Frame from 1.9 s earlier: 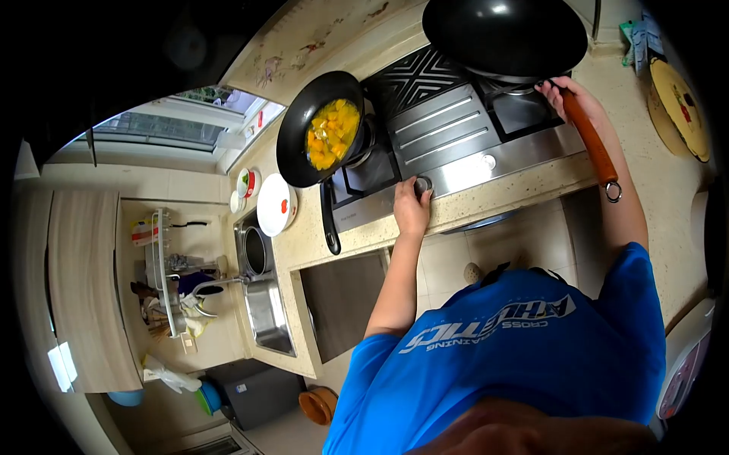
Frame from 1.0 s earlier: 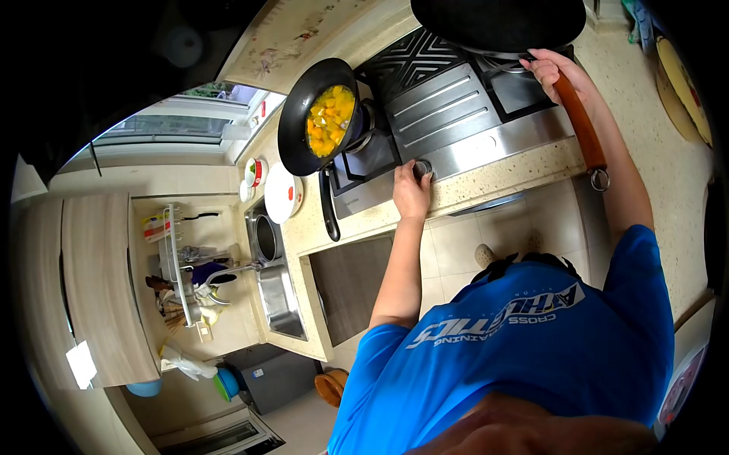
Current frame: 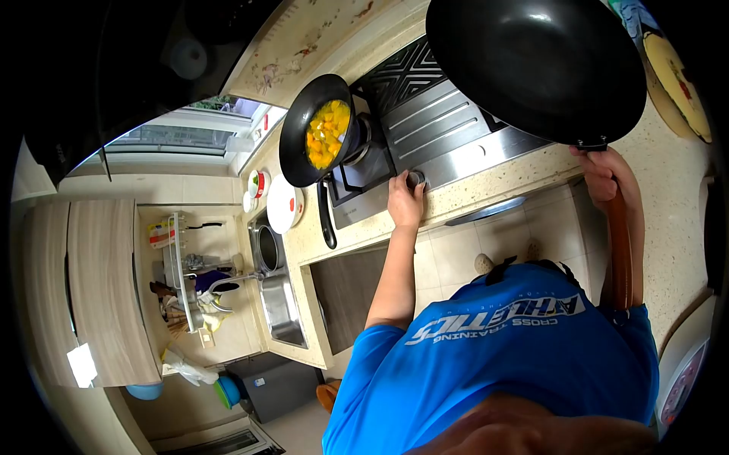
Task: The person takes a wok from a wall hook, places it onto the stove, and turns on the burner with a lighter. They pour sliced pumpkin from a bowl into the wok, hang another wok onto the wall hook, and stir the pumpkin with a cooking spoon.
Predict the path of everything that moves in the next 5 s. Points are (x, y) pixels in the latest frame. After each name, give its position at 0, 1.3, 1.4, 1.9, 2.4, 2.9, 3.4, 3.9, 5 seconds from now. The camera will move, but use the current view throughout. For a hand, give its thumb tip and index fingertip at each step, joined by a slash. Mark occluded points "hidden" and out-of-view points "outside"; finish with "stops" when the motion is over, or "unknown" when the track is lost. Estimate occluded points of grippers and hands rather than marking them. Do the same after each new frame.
black wok with wooden handle: (538, 68) (545, 85) (543, 87) (554, 82) (597, 106) (586, 99) (579, 99) (558, 106) (404, 372)
left hand: (420, 185)/(407, 173) (426, 142)/(407, 132) (426, 142)/(407, 132) (430, 144)/(409, 134) (430, 145)/(408, 135) (433, 149)/(410, 138) (425, 217)/(414, 209) (421, 252)/(411, 247) (379, 399)/(388, 378)
right hand: (593, 149)/(576, 150) (603, 177)/(588, 177) (601, 183)/(586, 183) (609, 177)/(592, 177) (632, 186)/(616, 182) (627, 193)/(613, 192) (625, 187)/(609, 187) (609, 192)/(595, 196) (453, 415)/(452, 417)

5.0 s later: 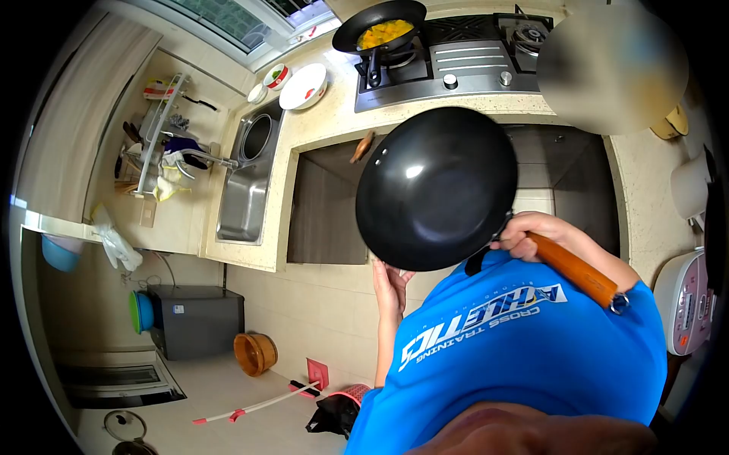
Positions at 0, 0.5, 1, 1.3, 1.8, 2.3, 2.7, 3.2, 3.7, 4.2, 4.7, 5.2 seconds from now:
black wok with wooden handle: (437, 189) (400, 238) (395, 240) (379, 247) (339, 317) (319, 380) (282, 370) (241, 340) (204, 343) (188, 385) (180, 408) (191, 420)
left hand: (374, 260)/(386, 241) (381, 305)/(387, 290) (384, 292)/(392, 283) (367, 287)/(366, 279) (346, 361)/(343, 352) (329, 414)/(331, 402) (283, 404)/(289, 390) (236, 367)/(245, 353) (198, 390)/(200, 387) (163, 383)/(160, 389) (153, 410)/(156, 414) (159, 422)/(164, 425)
right hand: (505, 233)/(499, 245) (448, 260)/(445, 274) (431, 210)/(445, 226) (393, 200)/(413, 205) (319, 270)/(322, 280) (275, 371)/(268, 368) (226, 375)/(224, 371) (180, 338)/(182, 337) (160, 347)/(163, 346) (151, 388)/(152, 385) (128, 406)/(127, 404) (115, 414)/(114, 412)

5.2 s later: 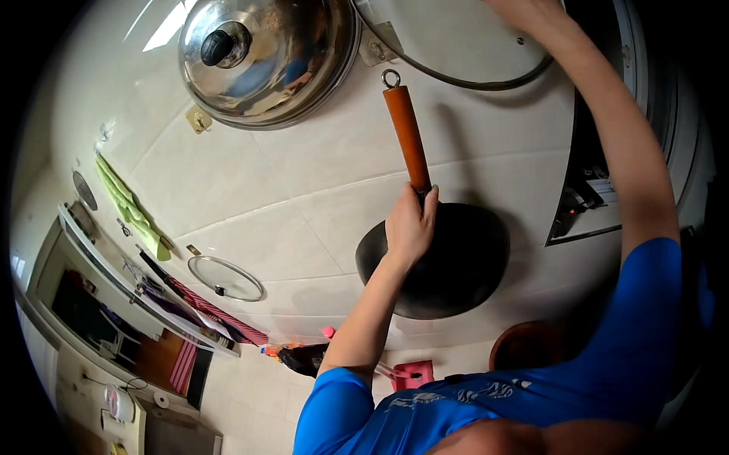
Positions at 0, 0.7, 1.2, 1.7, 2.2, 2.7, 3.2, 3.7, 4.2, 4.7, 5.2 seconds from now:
black wok with wooden handle: (439, 259) (446, 238) (446, 240) (445, 234) stops
large glass lid with black knob: (461, 28) (459, 29) (463, 41) hidden hidden hidden hidden hidden hidden hidden (469, 2)
left hand: (434, 189)/(421, 196) (435, 162)/(426, 169) (434, 171)/(416, 166) (433, 294)/(407, 259) outside outside outside outside outside outside unknown
right hand: outside outside outside (492, 77)/(509, 47) (368, 362)/(362, 349) (244, 439)/(244, 436) (195, 408)/(196, 406) (177, 424)/(177, 422) outside outside outside

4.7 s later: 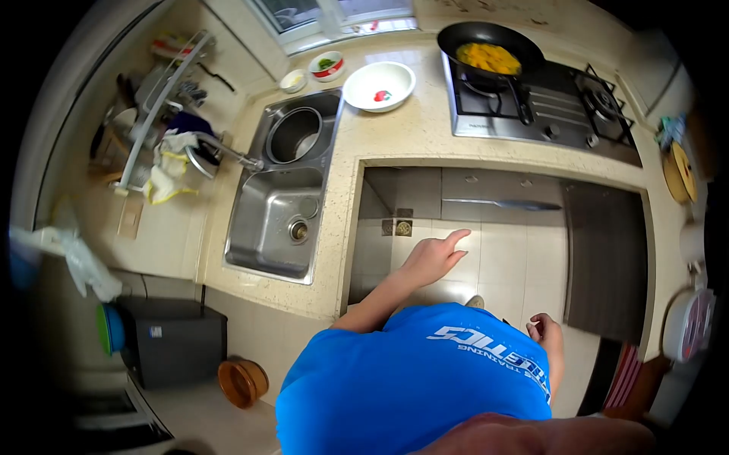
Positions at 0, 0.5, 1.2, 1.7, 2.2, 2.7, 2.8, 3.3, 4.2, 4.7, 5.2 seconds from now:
metal cooking spoon: hidden hidden (199, 127) (208, 113) (268, 51) (411, 29) (463, 17) (514, 50) (528, 55) (517, 45) (522, 59)
left hand: (462, 256)/(466, 234) (336, 192)/(327, 181) (220, 128)/(213, 135) (221, 111)/(227, 114) (284, 70)/(286, 70) (387, 52)/(389, 37) (390, 55)/(391, 37) (370, 104)/(369, 94) (376, 118)/(374, 111) (376, 122)/(375, 114) (372, 127)/(371, 120)
right hand: (530, 327)/(535, 323) (519, 244)/(521, 239) (449, 179)/(454, 177) (431, 166)/(436, 164) (413, 108)/(410, 116) (467, 62)/(461, 54) (508, 60)/(504, 45) (549, 78)/(546, 67) (565, 84)/(559, 68) (545, 73)/(542, 58) (553, 86)/(549, 69)

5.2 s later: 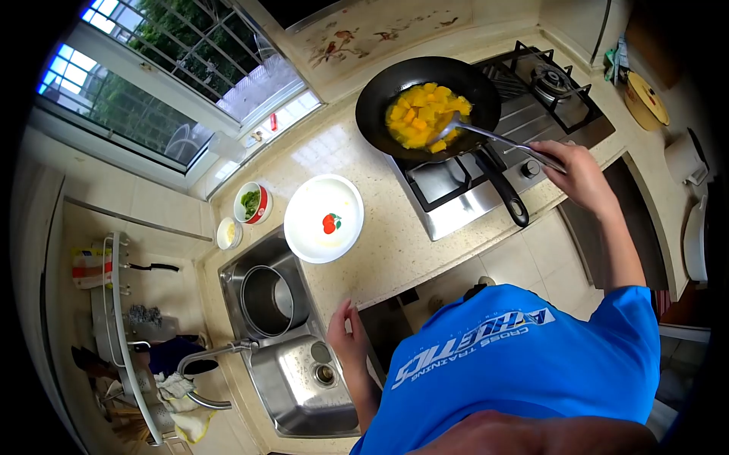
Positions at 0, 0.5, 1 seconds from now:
metal cooking spoon: (496, 138) (486, 123) (479, 118)
right hand: (549, 167)/(537, 142) (535, 152)/(527, 131) (522, 146)/(513, 126)

